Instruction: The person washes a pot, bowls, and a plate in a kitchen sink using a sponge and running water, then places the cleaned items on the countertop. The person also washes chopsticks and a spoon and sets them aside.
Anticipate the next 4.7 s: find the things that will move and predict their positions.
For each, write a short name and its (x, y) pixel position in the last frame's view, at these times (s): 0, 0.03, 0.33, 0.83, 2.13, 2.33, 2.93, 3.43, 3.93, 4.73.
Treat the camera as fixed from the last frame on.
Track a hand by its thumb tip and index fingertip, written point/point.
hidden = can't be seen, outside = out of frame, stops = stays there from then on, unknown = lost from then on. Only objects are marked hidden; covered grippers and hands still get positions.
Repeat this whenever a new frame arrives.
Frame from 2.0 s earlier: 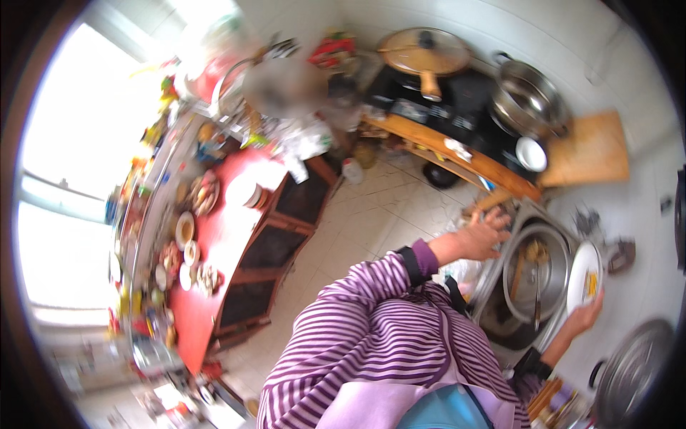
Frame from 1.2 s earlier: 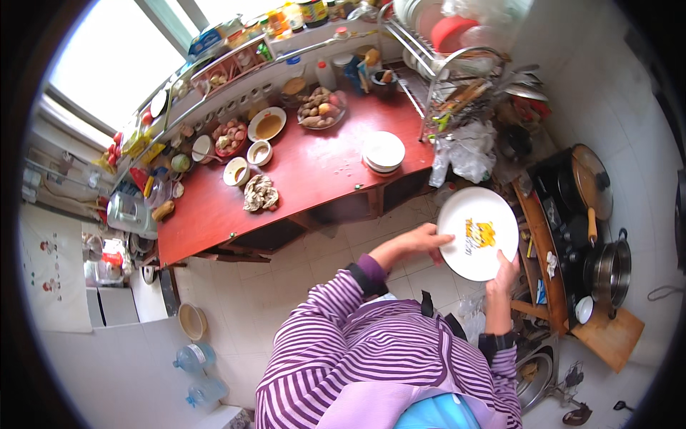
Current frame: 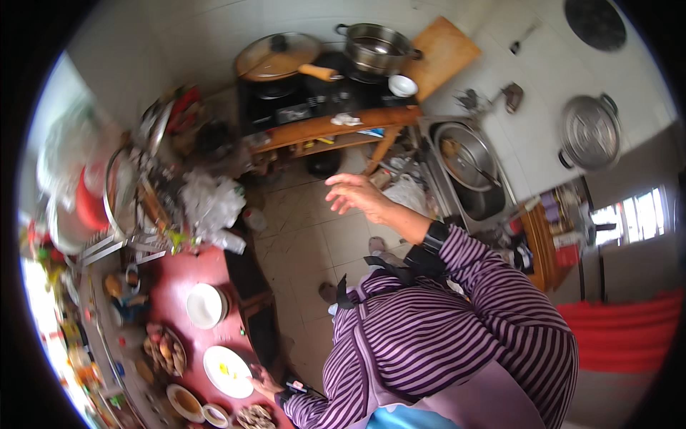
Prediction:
white plate with yellow print: (228, 371) (228, 372) (226, 373) (241, 359) hidden hidden hidden hidden hidden hidden
left hand: (246, 375)/(246, 367) (244, 376)/(243, 368) (237, 370)/(238, 362) (261, 278)/(268, 273) (429, 157)/(429, 164) (430, 155)/(435, 160) (441, 139)/(442, 144) (448, 147)/(456, 157) (447, 155)/(440, 159) (443, 157)/(441, 157)
right hand: (332, 189)/(326, 185) (337, 188)/(331, 184) (379, 181)/(372, 179) (453, 174)/(450, 173) (431, 162)/(427, 169) (445, 159)/(438, 159) (454, 152)/(445, 152) (457, 156)/(446, 156) (433, 180)/(432, 174) (439, 180)/(439, 173)

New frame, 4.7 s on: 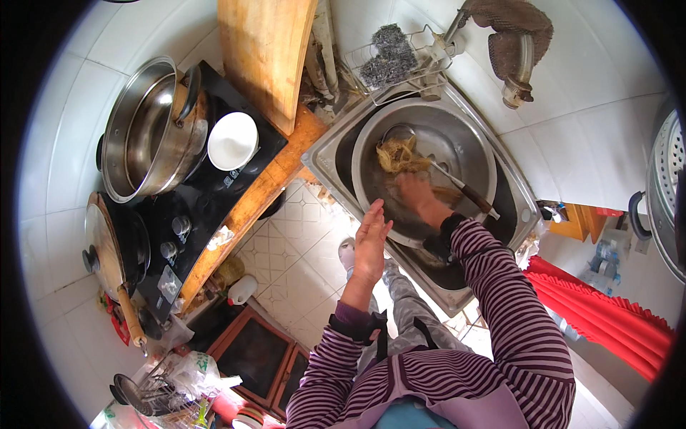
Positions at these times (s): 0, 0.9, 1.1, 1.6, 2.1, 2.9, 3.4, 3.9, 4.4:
bunch of wooden chopsticks: (431, 191) (425, 190) (426, 211) (424, 218) (414, 232) (406, 234) (421, 250) (500, 316) (524, 359)
small metal spoon: (438, 173) (438, 173) (438, 173) (438, 173) (438, 173) (432, 191) (436, 188) (505, 256) (528, 290)
left hand: (379, 216)/(381, 202) (389, 209)/(395, 204) (401, 203)/(411, 205) (401, 203)/(403, 208) (402, 215)/(403, 218) (398, 217)/(400, 220) (399, 210)/(395, 212) (443, 187)/(429, 192) (451, 196)/(446, 199)
right hand: (404, 191)/(402, 177) (412, 225)/(410, 217) (410, 247)/(404, 234) (429, 188)/(436, 190) (425, 190)/(433, 183) (424, 199)/(427, 190) (436, 200)/(430, 188) (463, 218)/(462, 200) (463, 225)/(460, 223)

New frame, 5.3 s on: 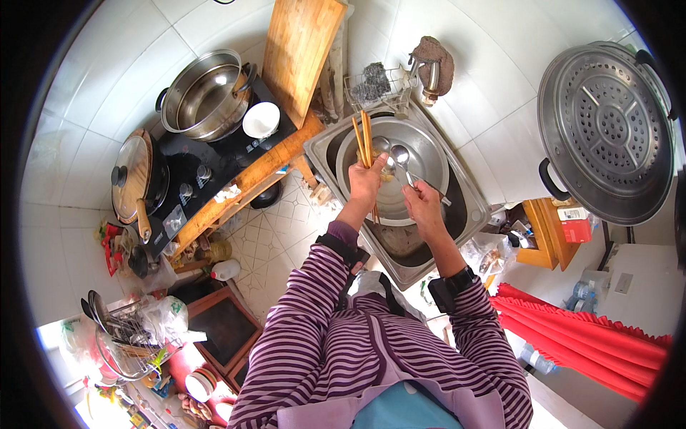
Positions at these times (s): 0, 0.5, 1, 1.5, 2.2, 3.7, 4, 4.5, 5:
bunch of wooden chopsticks: (369, 167) (364, 161) (378, 179) (378, 177) (365, 184) (354, 189) (357, 180) (361, 172) (383, 157)
small metal spoon: (405, 167) (400, 162) (404, 160) (400, 161) (385, 195) (390, 186) (391, 179) (393, 174) (398, 180)
left hand: (386, 154)/(380, 163) (380, 149)/(376, 156) (396, 166)/(401, 172) (395, 167)/(395, 170) (379, 169)/(381, 176) (369, 177)/(369, 180) (373, 170)/(372, 171) (376, 165)/(378, 169) (396, 161)/(395, 166)
right hand: (404, 188)/(404, 193) (400, 182)/(400, 189) (402, 175)/(398, 182) (401, 178)/(395, 184) (387, 197)/(386, 206) (403, 196)/(401, 197) (406, 192)/(400, 188) (404, 187)/(395, 186) (396, 182)/(395, 187)

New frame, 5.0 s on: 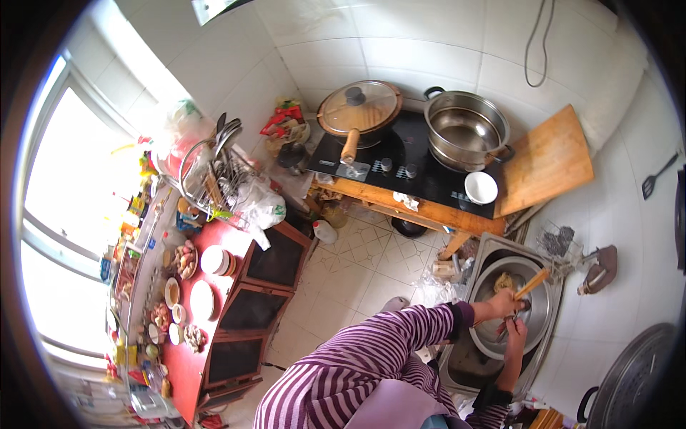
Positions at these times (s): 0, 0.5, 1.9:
bunch of wooden chopsticks: (519, 294) (501, 277) (241, 213)
small metal spoon: (513, 319) (533, 313) (219, 140)
left hand: (522, 305)/(518, 307) (506, 285)/(504, 283) (244, 214)/(251, 212)
right hand: (510, 318)/(505, 320) (527, 312)/(530, 318) (217, 142)/(221, 146)

